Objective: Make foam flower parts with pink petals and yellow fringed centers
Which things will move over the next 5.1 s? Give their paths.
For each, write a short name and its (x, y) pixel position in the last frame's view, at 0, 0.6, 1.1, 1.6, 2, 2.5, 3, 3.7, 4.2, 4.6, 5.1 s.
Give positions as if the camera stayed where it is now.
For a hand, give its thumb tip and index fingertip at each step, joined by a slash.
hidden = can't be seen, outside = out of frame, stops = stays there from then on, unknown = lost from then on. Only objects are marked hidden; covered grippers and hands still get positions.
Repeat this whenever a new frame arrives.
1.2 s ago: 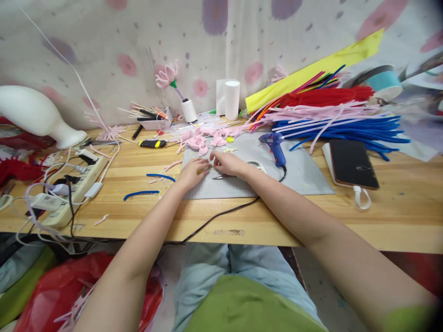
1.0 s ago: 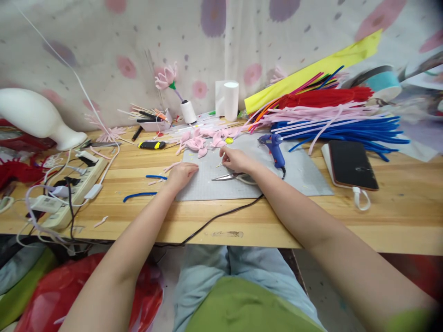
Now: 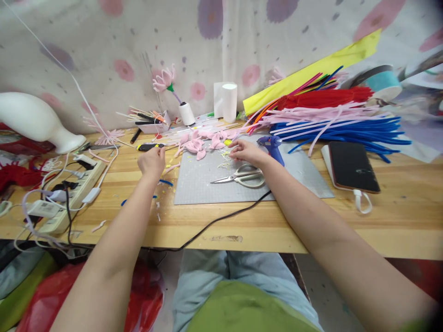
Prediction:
small yellow fringed flower center: (227, 153) (225, 154) (222, 155) (224, 160) (225, 155) (221, 159) (225, 155) (224, 154) (219, 160) (220, 162) (212, 160)
left hand: (164, 148)/(163, 151) (174, 162)/(175, 161) (216, 154)/(213, 148) (221, 162)/(219, 150) (218, 164)/(216, 153) (218, 164)/(215, 153) (214, 160)/(214, 161) (208, 155)/(208, 157) (218, 160)/(219, 160) (219, 162)/(219, 162) (212, 155)/(212, 158)
right hand: (227, 156)/(229, 148) (226, 150)/(230, 145) (224, 156)/(226, 147) (222, 154)/(224, 148) (229, 155)/(228, 148) (219, 159)/(223, 162) (228, 162)/(230, 162) (228, 157)/(225, 157) (221, 162)/(221, 160) (222, 161)/(221, 158) (217, 166)/(216, 162)

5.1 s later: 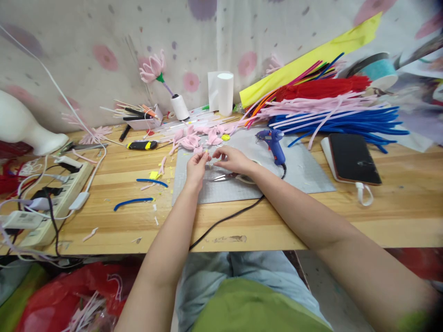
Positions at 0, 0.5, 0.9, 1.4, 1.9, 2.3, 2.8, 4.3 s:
left hand: (209, 152)/(209, 155) (173, 150)/(177, 153) (208, 153)/(205, 156) (214, 153)/(210, 157) (217, 156)/(215, 159) (219, 157)/(217, 161) (219, 156)/(218, 158) (205, 155)/(205, 155)
right hand: (215, 164)/(214, 160) (215, 151)/(218, 153) (211, 163)/(212, 163) (212, 156)/(214, 157) (215, 154)/(218, 155) (212, 154)/(216, 156) (213, 152)/(218, 155) (212, 164)/(207, 156)

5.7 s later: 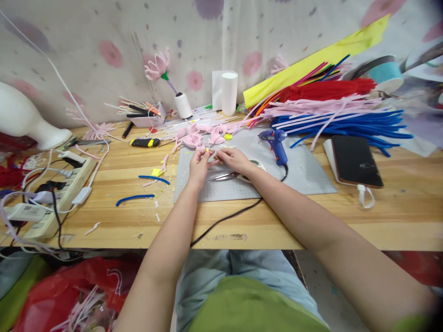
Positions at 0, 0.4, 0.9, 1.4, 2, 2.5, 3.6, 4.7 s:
small yellow fringed flower center: (211, 154) (205, 155) (202, 156) (163, 157) (193, 153) (206, 157) (216, 158) (218, 157)
left hand: (212, 150)/(209, 154) (200, 150)/(201, 151) (200, 151)/(199, 150) (159, 148)/(160, 147) (194, 150)/(194, 151) (205, 153)/(205, 154) (220, 159)/(217, 161) (220, 157)/(221, 160)
right hand: (217, 153)/(219, 162) (214, 159)/(215, 160) (213, 165)/(208, 158) (210, 174)/(210, 155) (210, 170)/(210, 140) (216, 158)/(217, 140) (220, 155)/(217, 136) (217, 156)/(221, 141)

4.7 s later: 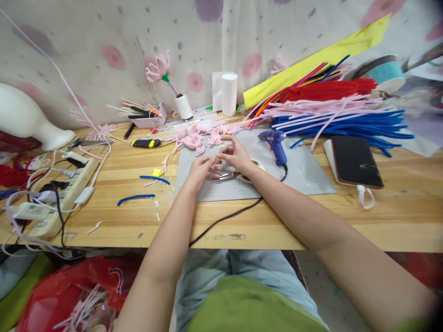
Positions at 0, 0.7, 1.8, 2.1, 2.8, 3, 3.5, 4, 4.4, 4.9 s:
small yellow fringed flower center: (217, 158) (217, 159) (208, 159) (207, 154) (209, 153) (208, 155) (214, 159) stops
left hand: (220, 157)/(220, 160) (222, 160)/(220, 163) (211, 153)/(208, 158) (211, 152)/(205, 157) (214, 153)/(208, 157) (213, 154)/(209, 160) (221, 158)/(214, 162) (216, 161)/(215, 162) (221, 160)/(217, 163) (222, 159)/(219, 164)
right hand: (217, 156)/(221, 142) (216, 158)/(219, 145) (213, 168)/(212, 168) (223, 146)/(226, 146) (218, 155)/(219, 141) (219, 153)/(221, 141) (216, 158)/(218, 148) (216, 158)/(219, 149) (216, 157)/(219, 148) (217, 153)/(219, 148)

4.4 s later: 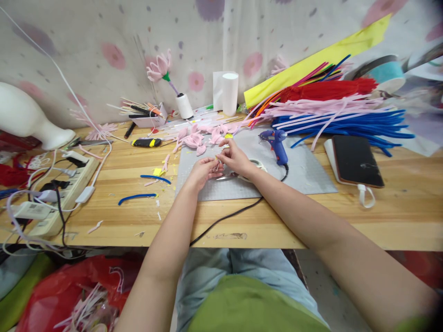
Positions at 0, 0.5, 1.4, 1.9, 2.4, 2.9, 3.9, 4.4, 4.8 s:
small yellow fringed flower center: (217, 160) (218, 158) (217, 163) (217, 162) (196, 150) (206, 155) (211, 158) (214, 159) (215, 160)
left hand: (222, 160)/(218, 162) (223, 159)/(220, 164) (224, 164)/(222, 166) (223, 163)/(221, 165) (201, 149)/(200, 153) (207, 158)/(207, 159) (217, 159)/(211, 161) (221, 160)/(216, 163) (223, 161)/(218, 164)
right hand: (217, 156)/(220, 148) (218, 153)/(220, 147) (214, 160)/(216, 151) (215, 159)/(216, 151) (216, 163)/(212, 154) (218, 163)/(210, 156) (218, 162)/(216, 149) stops

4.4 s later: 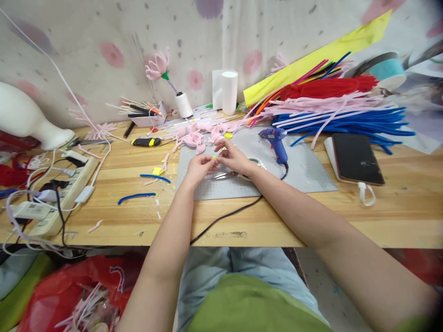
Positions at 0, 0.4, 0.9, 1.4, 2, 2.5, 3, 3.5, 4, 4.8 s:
white-handled scissors: (233, 173) (233, 173) (233, 173) (233, 173) (233, 173) (236, 172) (231, 150) (223, 155) (221, 156) (208, 157)
small yellow fringed flower center: (214, 158) (215, 159) (217, 158) (217, 155) (212, 155) (208, 153) (203, 150) (204, 152) (202, 153) (190, 152)
left hand: (221, 159)/(216, 162) (222, 159)/(218, 163) (224, 160)/(220, 163) (219, 157)/(219, 160) (217, 154)/(214, 158) (213, 152)/(210, 156) (207, 149)/(206, 153) (207, 150)/(205, 153) (206, 151)/(204, 154) (193, 153)/(191, 155)
right hand: (219, 160)/(216, 146) (215, 159)/(217, 146) (216, 156)/(220, 147) (217, 152)/(220, 145) (220, 151)/(216, 141) (255, 175)/(247, 170) (228, 165)/(233, 154) (219, 167)/(229, 159) (217, 166)/(227, 159) (203, 165)/(215, 163)

